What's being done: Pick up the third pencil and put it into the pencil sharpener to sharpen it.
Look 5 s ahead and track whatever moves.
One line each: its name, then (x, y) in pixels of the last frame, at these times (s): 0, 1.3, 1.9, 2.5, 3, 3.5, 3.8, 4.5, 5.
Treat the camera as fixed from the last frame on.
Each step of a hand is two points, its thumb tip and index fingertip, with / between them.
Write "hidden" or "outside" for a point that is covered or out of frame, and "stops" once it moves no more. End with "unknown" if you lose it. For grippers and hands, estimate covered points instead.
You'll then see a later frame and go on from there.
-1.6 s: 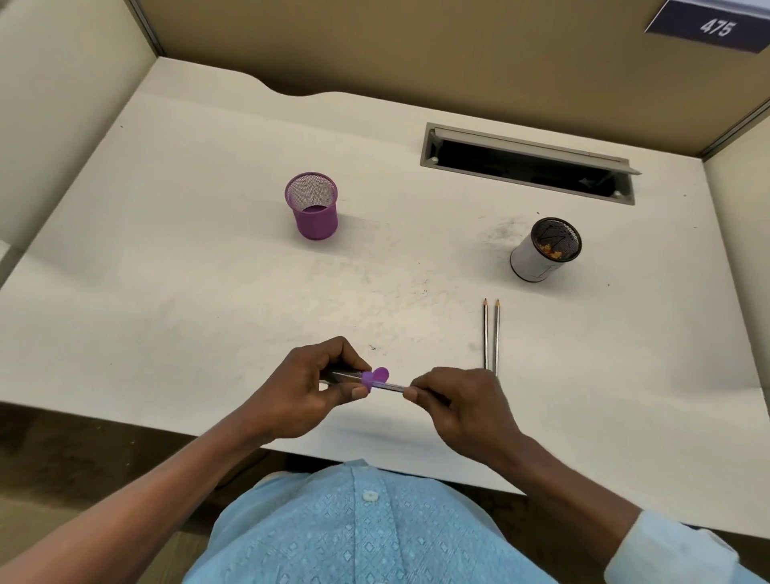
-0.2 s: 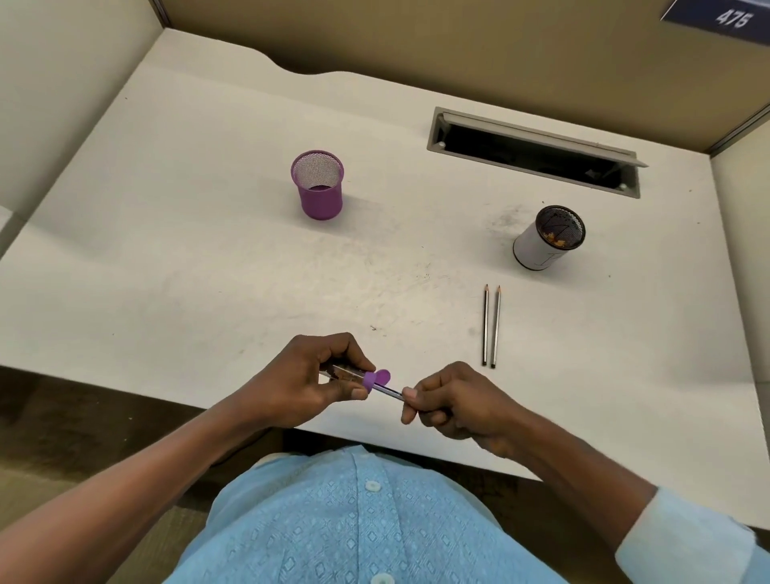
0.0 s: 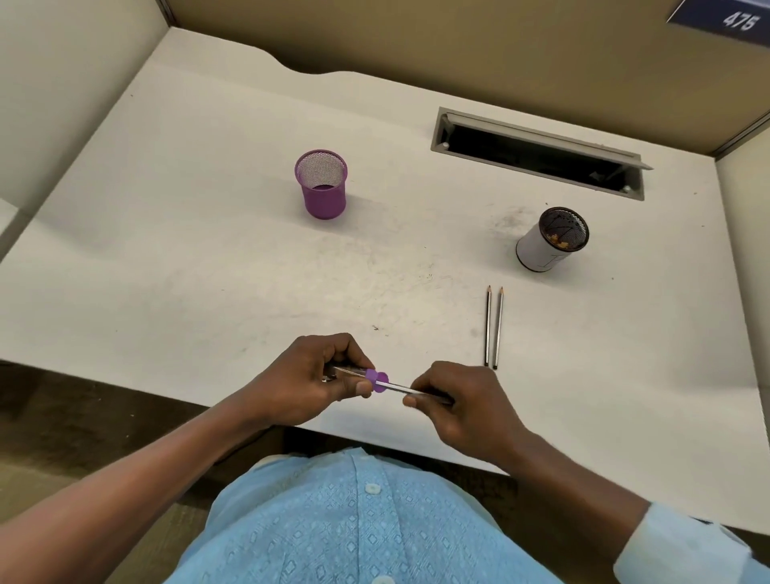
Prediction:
black and silver striped pencil: (419, 393) (420, 382) (422, 383) (420, 393) (420, 412) (417, 410) (422, 409) (442, 394) (515, 335)
purple sharpener lid with blade: (377, 380) (377, 372) (383, 369) (382, 378) (381, 388) (377, 383) (378, 377) (354, 332) (364, 343)
clear sharpener shavings container: (348, 373) (349, 365) (356, 364) (355, 372) (355, 379) (350, 373) (353, 365) (327, 339) (339, 352)
left hand: (366, 384)/(363, 375) (368, 378)/(365, 369) (373, 378)/(371, 365) (373, 385)/(369, 374) (371, 398)/(373, 380) (366, 392)/(371, 373) (365, 382)/(376, 363) (355, 349)/(347, 330) (366, 355)/(359, 342)
right hand: (408, 394)/(417, 394) (407, 382)/(417, 382) (412, 384)/(423, 383) (404, 394)/(417, 393) (394, 407)/(401, 425) (395, 395)/(404, 426) (401, 392)/(411, 426) (428, 372)/(414, 405) (514, 321)/(509, 323)

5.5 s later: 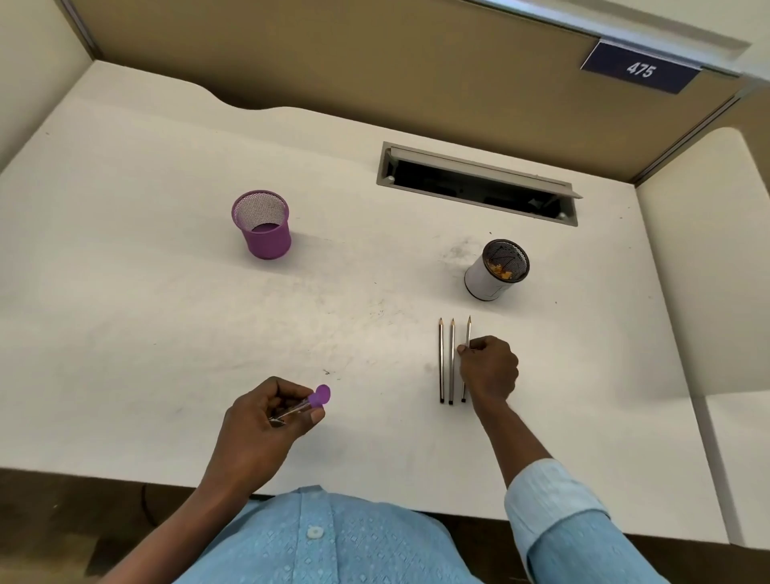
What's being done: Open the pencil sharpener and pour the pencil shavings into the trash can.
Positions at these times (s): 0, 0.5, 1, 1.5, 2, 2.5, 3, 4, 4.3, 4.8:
purple sharpener lid with blade: (318, 397) (322, 386) (339, 370) (338, 382) (343, 395) (347, 406) (337, 379) (337, 376) stops
clear sharpener shavings container: (291, 409) (295, 398) (314, 384) (315, 395) (322, 408) (326, 418) (334, 411) (343, 399) (345, 396) (352, 398)
left hand: (320, 412)/(311, 399) (325, 402)/(316, 388) (340, 387)/(335, 370) (342, 394)/(337, 378) (346, 406)/(341, 390) (351, 416)/(347, 400) (333, 379)/(351, 367) (329, 363)/(355, 372) (333, 360)/(354, 371) (342, 367)/(358, 369)
right hand: (462, 348)/(467, 346) (465, 345)/(472, 351) (404, 352)/(402, 355) (361, 383)/(353, 377) (362, 401)/(355, 389) (376, 416)/(358, 402) (341, 418)/(363, 391) (338, 409)/(328, 410) (347, 402)/(334, 418) (355, 397)/(334, 409)

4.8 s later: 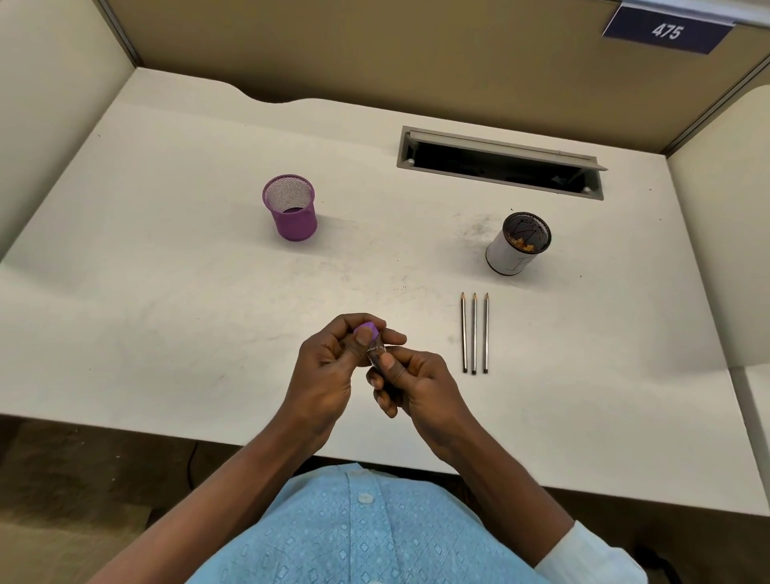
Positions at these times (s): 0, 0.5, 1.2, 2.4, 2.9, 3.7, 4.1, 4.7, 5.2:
purple sharpener lid with blade: (367, 331) (369, 330) (366, 318) (358, 325) (359, 329) (369, 333) (383, 334) (391, 327) (386, 326)
clear sharpener shavings container: (378, 355) (376, 357) (377, 344) (370, 351) (372, 353) (392, 352) (407, 348) (489, 319) (552, 267)
left hand: (367, 324)/(382, 327) (361, 320)/(381, 329) (363, 311)/(377, 312) (351, 321)/(363, 323) (347, 319)/(368, 323) (359, 335)/(370, 321) (377, 343)/(384, 322) (390, 339)/(391, 320) (385, 338)/(386, 322)
right hand: (381, 354)/(362, 365) (379, 353)/(355, 368) (363, 352)/(377, 334) (359, 366)/(367, 339) (361, 367)/(374, 342) (383, 365)/(395, 341) (401, 363)/(414, 341) (482, 335)/(495, 319) (542, 281)/(558, 265)

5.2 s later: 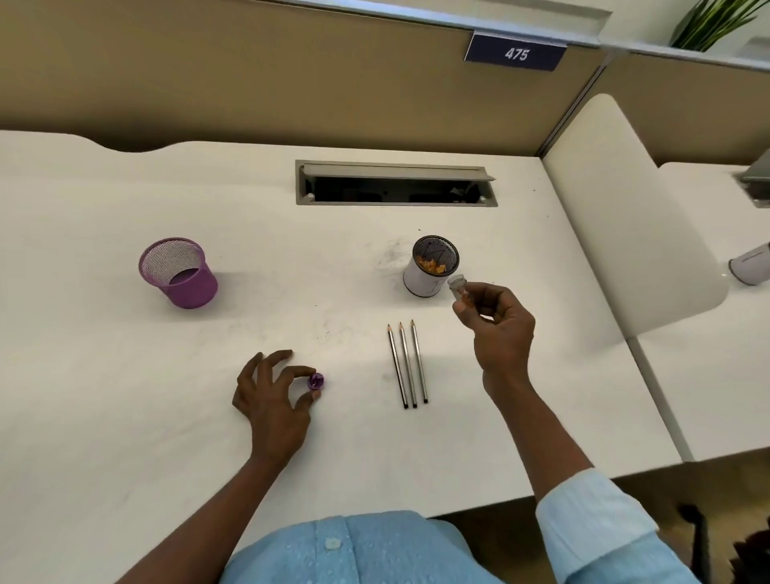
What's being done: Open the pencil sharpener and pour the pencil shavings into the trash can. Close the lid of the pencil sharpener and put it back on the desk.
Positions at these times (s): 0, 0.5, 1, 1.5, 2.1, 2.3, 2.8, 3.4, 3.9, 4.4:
clear sharpener shavings container: (463, 293) (463, 248) (448, 252) (443, 242) (454, 247) (457, 246) (450, 246) (452, 249) (438, 260) (331, 364)
left hand: (317, 394)/(315, 378) (325, 399)/(284, 367) (319, 397)/(278, 361) (318, 395)/(277, 360) (317, 395)/(277, 359) (317, 395)/(278, 359) (320, 398)/(277, 360) (316, 395)/(276, 357) (313, 389)/(269, 356) (325, 372)/(321, 352)
right hand: (457, 308)/(468, 291) (463, 261)/(466, 234) (456, 249)/(445, 223) (456, 239)/(449, 231) (464, 253)/(450, 229) (462, 255)/(453, 237) (449, 248)/(454, 239) (456, 256)/(454, 244) (443, 270)/(443, 266) (349, 358)/(323, 372)

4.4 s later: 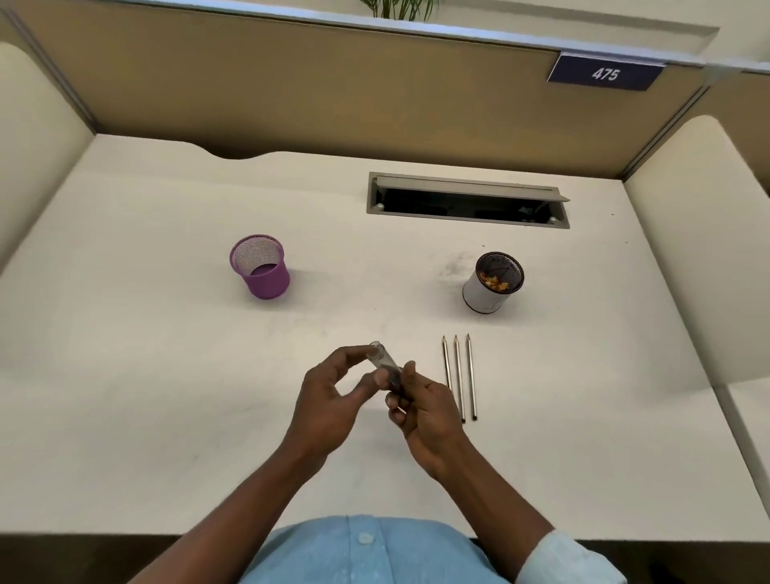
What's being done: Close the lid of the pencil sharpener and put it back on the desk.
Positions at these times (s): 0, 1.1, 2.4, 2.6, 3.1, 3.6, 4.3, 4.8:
purple sharpener lid with blade: hidden (369, 379) (508, 268) (506, 267) (509, 260) (514, 263) (507, 264) (509, 270)
clear sharpener shavings container: (387, 366) (312, 408) (332, 387) (334, 387) (332, 388) (337, 389) (334, 387) (340, 391)
left hand: (382, 372)/(379, 353) (323, 406)/(314, 397) (346, 386)/(337, 374) (345, 387)/(337, 381) (343, 387)/(334, 379) (347, 386)/(339, 380) (344, 384)/(338, 378) (342, 382)/(345, 376)
right hand: (405, 362)/(378, 373) (363, 388)/(366, 370) (511, 271)/(502, 248) (513, 273)/(500, 248) (515, 271)/(506, 257) (518, 271)/(527, 215) (517, 270)/(511, 221) (522, 282)/(511, 237)

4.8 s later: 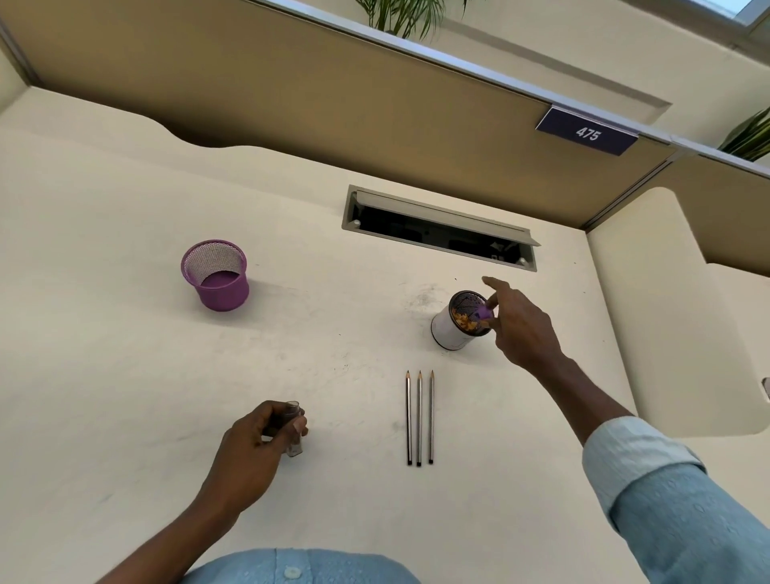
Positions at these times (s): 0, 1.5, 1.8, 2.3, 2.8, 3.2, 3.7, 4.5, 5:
purple sharpener lid with blade: (482, 313) (345, 452) (337, 468) (326, 445) (333, 439) (359, 446) (390, 432) (481, 308) (474, 318)
clear sharpener shavings container: (294, 429) (305, 493) (299, 485) (295, 465) (301, 458) (321, 460) (345, 442) (334, 431) (321, 438)
left hand: (296, 418)/(301, 412) (330, 436)/(355, 459) (330, 466)/(345, 461) (322, 451)/(337, 434) (326, 445)/(343, 430) (353, 444)/(371, 441) (373, 425)/(388, 436) (355, 431)/(351, 441) (340, 438)/(350, 428)
right hand: (493, 326)/(488, 279) (356, 452)/(342, 429) (349, 461)/(338, 426) (336, 480)/(347, 445) (341, 479)/(354, 441) (369, 465)/(372, 408) (391, 445)/(391, 409) (485, 310)/(478, 288) (471, 331)/(476, 312)

